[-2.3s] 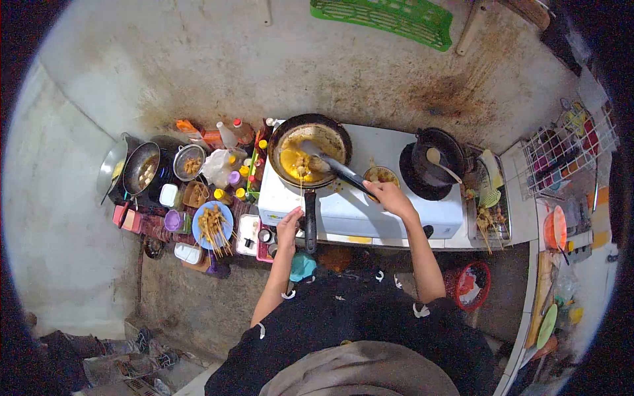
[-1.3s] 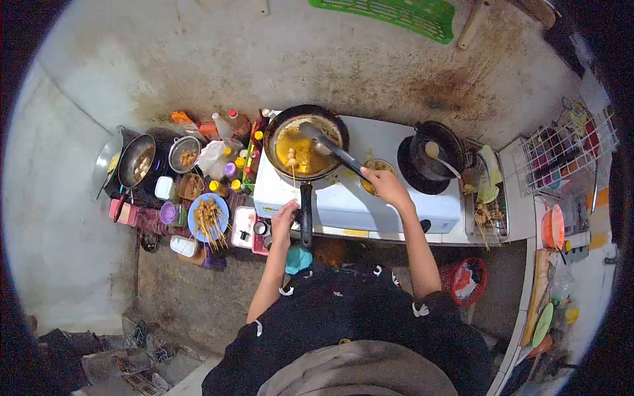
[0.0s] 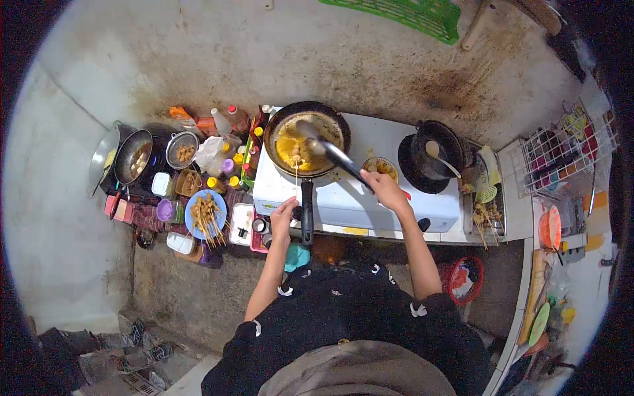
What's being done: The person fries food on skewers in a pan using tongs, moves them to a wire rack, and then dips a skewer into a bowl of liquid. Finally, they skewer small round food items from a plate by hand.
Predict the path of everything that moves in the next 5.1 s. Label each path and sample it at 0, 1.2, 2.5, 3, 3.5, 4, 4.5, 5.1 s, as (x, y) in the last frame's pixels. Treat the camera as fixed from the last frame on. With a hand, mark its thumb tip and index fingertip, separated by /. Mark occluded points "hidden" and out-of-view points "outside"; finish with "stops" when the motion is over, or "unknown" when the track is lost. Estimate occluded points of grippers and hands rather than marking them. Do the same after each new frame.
black tongs with metal tips: (338, 156) (336, 149) (341, 150) (337, 161) (348, 160) (339, 169) stops
skewer of golden fried balls: hidden (298, 158) (298, 156) (302, 158) (305, 160) (305, 162) (304, 165) (313, 158)
right hand: (362, 173)/(365, 184) (358, 166)/(362, 176) (365, 170)/(370, 188) (362, 180)/(369, 178) (365, 177)/(374, 171) (355, 185)/(364, 176) (362, 181)/(369, 175) (360, 190)/(369, 177)

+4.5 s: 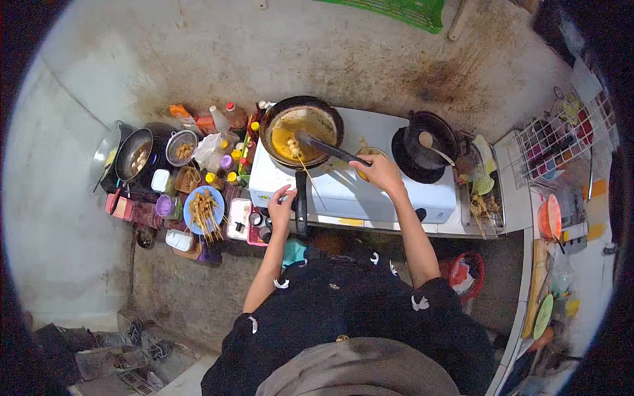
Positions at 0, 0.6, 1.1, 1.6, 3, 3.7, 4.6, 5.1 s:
black tongs with metal tips: (333, 150) (333, 154) (359, 156) (508, 183) (514, 225) (522, 223) (510, 186) (457, 168)
skewer of golden fried balls: (297, 153) (307, 146) (324, 140) (485, 149) (495, 208) (497, 207) hidden hidden
left hand: (295, 191)/(289, 185) (293, 212)/(292, 205) (351, 224)/(351, 219) (438, 253)/(439, 246) (483, 232)/(480, 233) (478, 228)/(476, 231) (373, 199)/(359, 198) (369, 198)/(369, 193)
right hand: (353, 165)/(360, 160) (351, 173)/(360, 162) (378, 179)/(384, 171) (519, 216)/(517, 210) (518, 240)/(521, 237) (525, 236)/(529, 232) (528, 225)/(520, 217) (479, 215)/(474, 202)

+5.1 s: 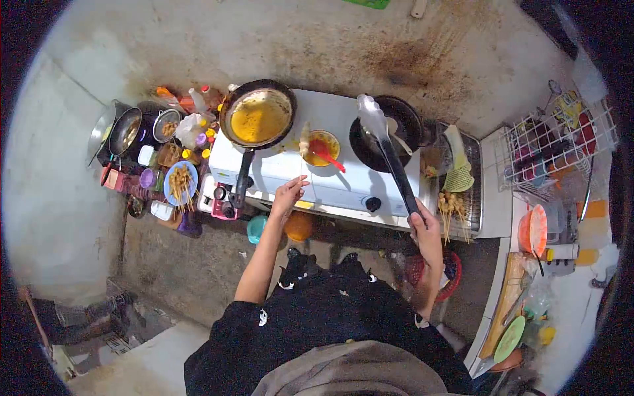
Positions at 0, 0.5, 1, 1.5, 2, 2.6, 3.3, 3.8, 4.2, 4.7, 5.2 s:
black tongs with metal tips: (390, 156) (404, 148) (406, 121) (402, 128) (403, 125) (404, 126) (336, 113) (282, 125) (267, 130) (282, 121) (268, 117)
skewer of pale round balls: (304, 146) (286, 142) (263, 134) (301, 138) (303, 139) (264, 127) (251, 123) (246, 125) stops
left hand: (301, 181)/(306, 176) (280, 187)/(284, 181) (267, 175)/(270, 169) (294, 187)/(298, 181) (295, 188)/(299, 181) (268, 165)/(269, 158) (266, 162)/(270, 162) (232, 204)/(235, 199) (222, 211)/(224, 205) (230, 209)/(224, 204) (233, 212)/(227, 205)
right hand: (411, 214)/(413, 198) (404, 185)/(421, 173) (407, 157)/(424, 153) (400, 154)/(421, 151) (402, 152)/(432, 146) (404, 162)/(429, 145) (355, 147)/(374, 136) (297, 137)/(310, 137) (283, 145)/(294, 135) (295, 136)/(309, 137) (290, 129)/(302, 141)

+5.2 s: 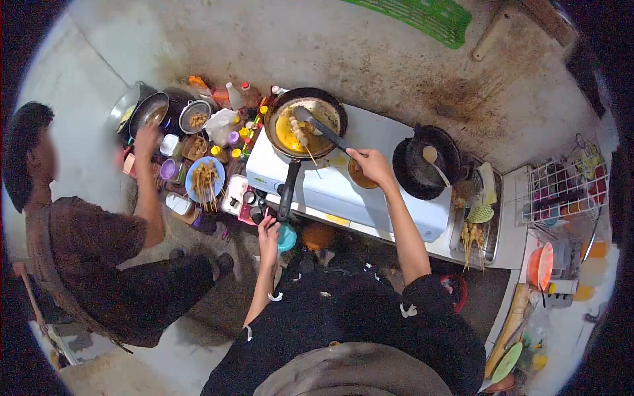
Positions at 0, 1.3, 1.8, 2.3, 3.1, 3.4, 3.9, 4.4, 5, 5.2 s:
black tongs with metal tips: (328, 133) (331, 136) (329, 139) (331, 136) (329, 127) (325, 130) (323, 127) (321, 125) (320, 116) (315, 115)
right hand: (351, 150)/(358, 163) (355, 154)/(365, 159) (354, 155)/(362, 159) (355, 154)/(364, 159) (349, 147)/(359, 151) (347, 144)/(357, 152) (347, 141)/(358, 146) (344, 140)/(355, 147) (340, 136)/(350, 143) (336, 134)/(348, 143)

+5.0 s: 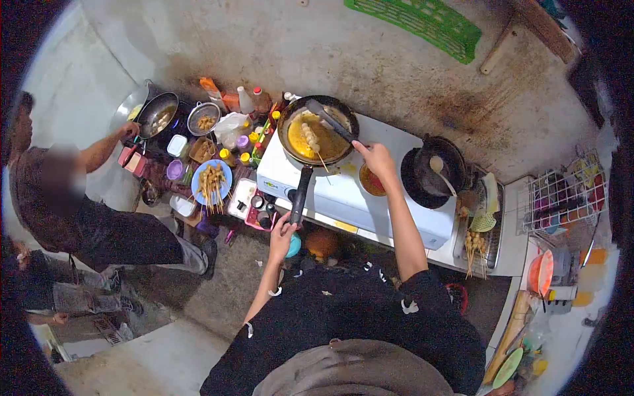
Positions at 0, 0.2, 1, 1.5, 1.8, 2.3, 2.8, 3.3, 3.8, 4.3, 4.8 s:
black tongs with metal tips: (335, 124) (331, 122) (334, 121) (334, 121) (332, 128) (334, 125) (343, 131) (341, 128) (343, 133) (342, 142) (341, 145)
right hand: (354, 143)/(362, 151) (351, 142)/(361, 151) (352, 142)/(362, 152) (353, 142)/(361, 154) (349, 144)/(359, 153) (353, 145)/(364, 154) (361, 152)/(369, 159) (359, 151)/(369, 160) (365, 156)/(372, 165) (365, 159)/(371, 166) (366, 162)/(372, 165)

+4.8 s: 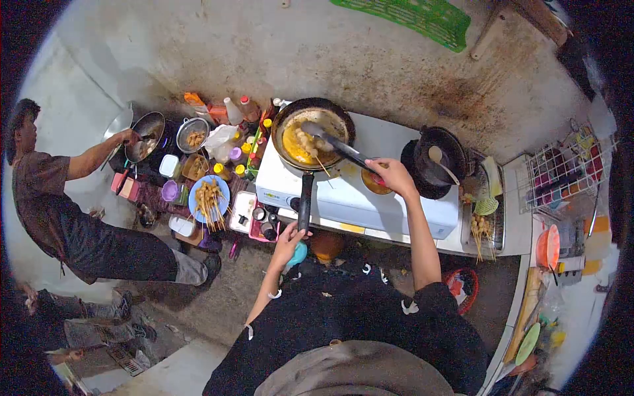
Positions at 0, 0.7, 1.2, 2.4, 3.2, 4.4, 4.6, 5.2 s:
black tongs with metal tips: (342, 148) (348, 146) (346, 142) (342, 142) (346, 142) (346, 145) (345, 145) (338, 134)

